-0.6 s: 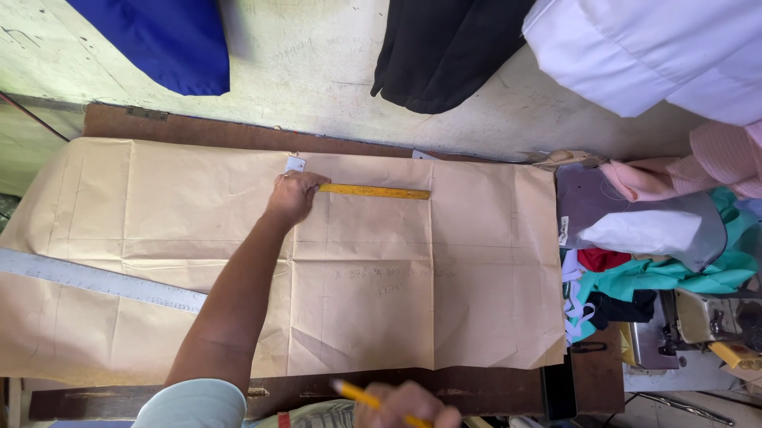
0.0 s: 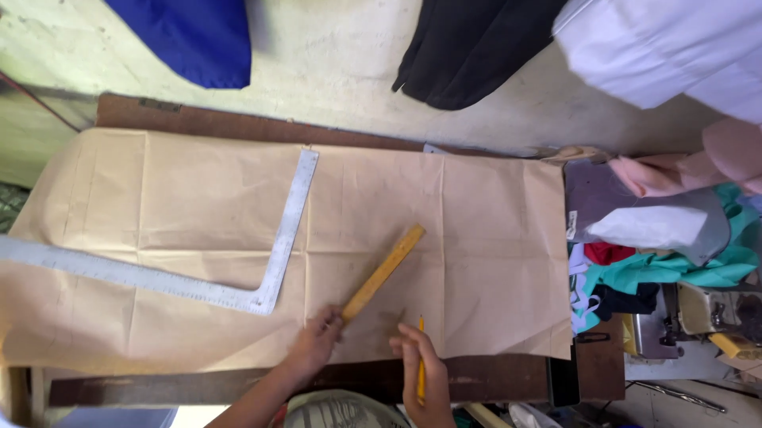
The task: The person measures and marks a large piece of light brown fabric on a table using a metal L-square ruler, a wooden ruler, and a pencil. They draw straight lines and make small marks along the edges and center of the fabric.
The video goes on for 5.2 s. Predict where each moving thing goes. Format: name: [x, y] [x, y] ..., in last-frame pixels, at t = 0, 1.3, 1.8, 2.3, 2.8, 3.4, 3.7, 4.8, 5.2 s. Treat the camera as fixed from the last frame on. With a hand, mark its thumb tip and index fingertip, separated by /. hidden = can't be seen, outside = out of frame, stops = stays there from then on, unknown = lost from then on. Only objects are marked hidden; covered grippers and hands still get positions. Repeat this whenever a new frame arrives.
metal L-square ruler: [179, 285] [214, 297] [219, 298] [219, 289] [216, 302] stops
wooden ruler: [371, 283] [461, 324] [469, 315] [476, 309] [332, 258] [330, 259] [331, 258] [369, 325] [369, 338]
yellow pencil: [421, 360] [474, 363] [477, 352] [484, 349] [356, 286] [371, 200] [366, 200] [432, 373] [555, 315]
left hand: [339, 320]/[343, 319] [311, 299]/[310, 286] [321, 302]/[324, 256] [321, 296]/[323, 252] [336, 239]/[328, 209] [332, 232]/[323, 208] [333, 232]/[324, 208] [345, 303]/[342, 301] unknown
right hand: [410, 342]/[397, 326] [452, 352]/[467, 343] [458, 339]/[474, 336] [466, 336]/[477, 332] [348, 280]/[348, 259] [354, 190]/[353, 183] [351, 191]/[351, 185] [429, 314]/[415, 327] unknown

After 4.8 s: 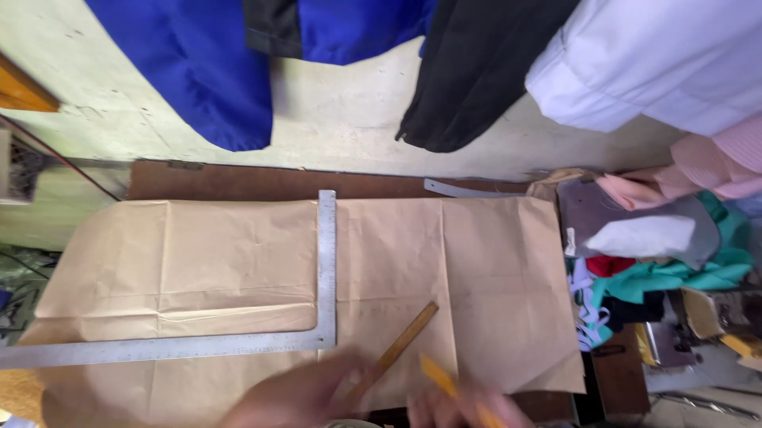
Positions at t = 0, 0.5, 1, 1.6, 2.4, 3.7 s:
yellow pencil: [458, 392] [566, 326] [679, 256] [470, 246] [476, 237] [469, 244]
pink measuring tape: hidden hidden [388, 187] [350, 252] [367, 245] [355, 247]

